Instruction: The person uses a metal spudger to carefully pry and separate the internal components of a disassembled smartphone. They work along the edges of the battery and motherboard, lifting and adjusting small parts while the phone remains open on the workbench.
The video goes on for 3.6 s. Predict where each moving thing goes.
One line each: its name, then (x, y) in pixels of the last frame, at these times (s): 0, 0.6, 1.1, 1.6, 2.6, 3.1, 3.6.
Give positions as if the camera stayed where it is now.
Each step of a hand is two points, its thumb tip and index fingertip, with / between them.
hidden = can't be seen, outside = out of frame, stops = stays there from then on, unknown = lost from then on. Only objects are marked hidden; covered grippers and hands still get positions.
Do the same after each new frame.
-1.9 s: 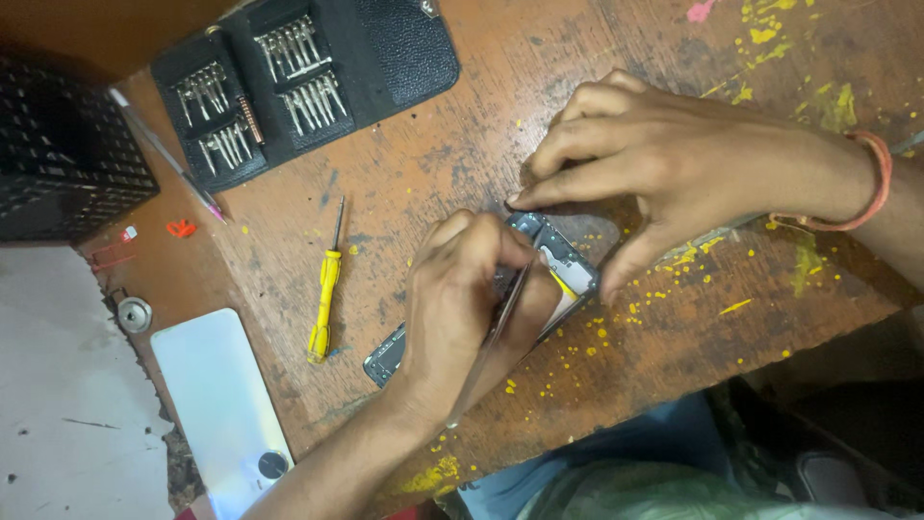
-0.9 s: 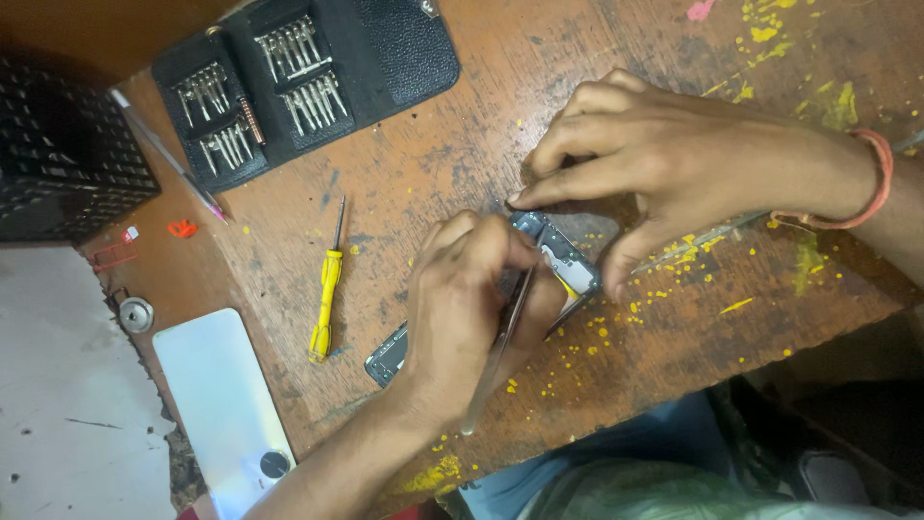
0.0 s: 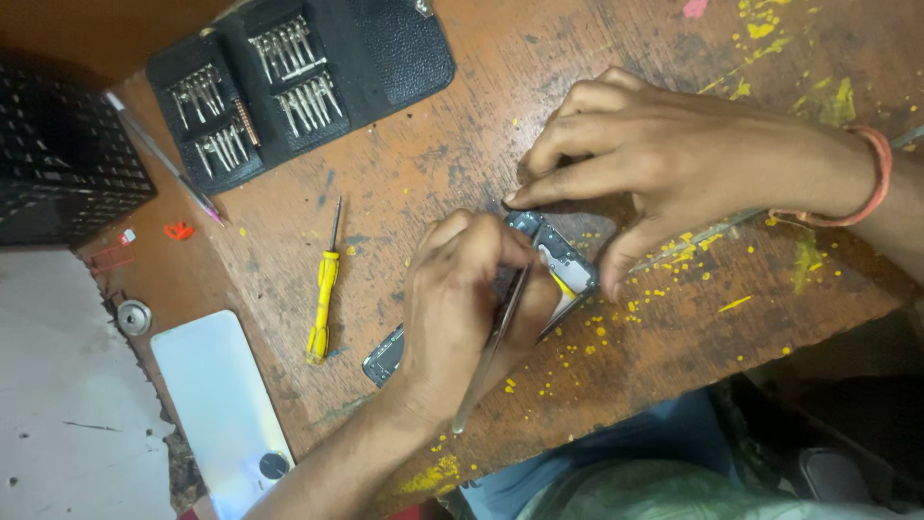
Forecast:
metal tweezers: (497, 331) (492, 330) (492, 336) (450, 325) (455, 325) (461, 325) (456, 315)
left hand: (540, 273)/(521, 265) (537, 273)/(517, 264) (537, 279)/(514, 272) (508, 255)/(485, 260) (514, 251)/(489, 253) (519, 254)/(491, 258) (500, 262)/(478, 264)
right hand: (631, 300)/(529, 204) (620, 288)/(540, 210) (604, 270)/(543, 210) (564, 239)/(573, 213) (550, 263)/(567, 173) (556, 219)/(571, 182) (556, 232)/(535, 199)

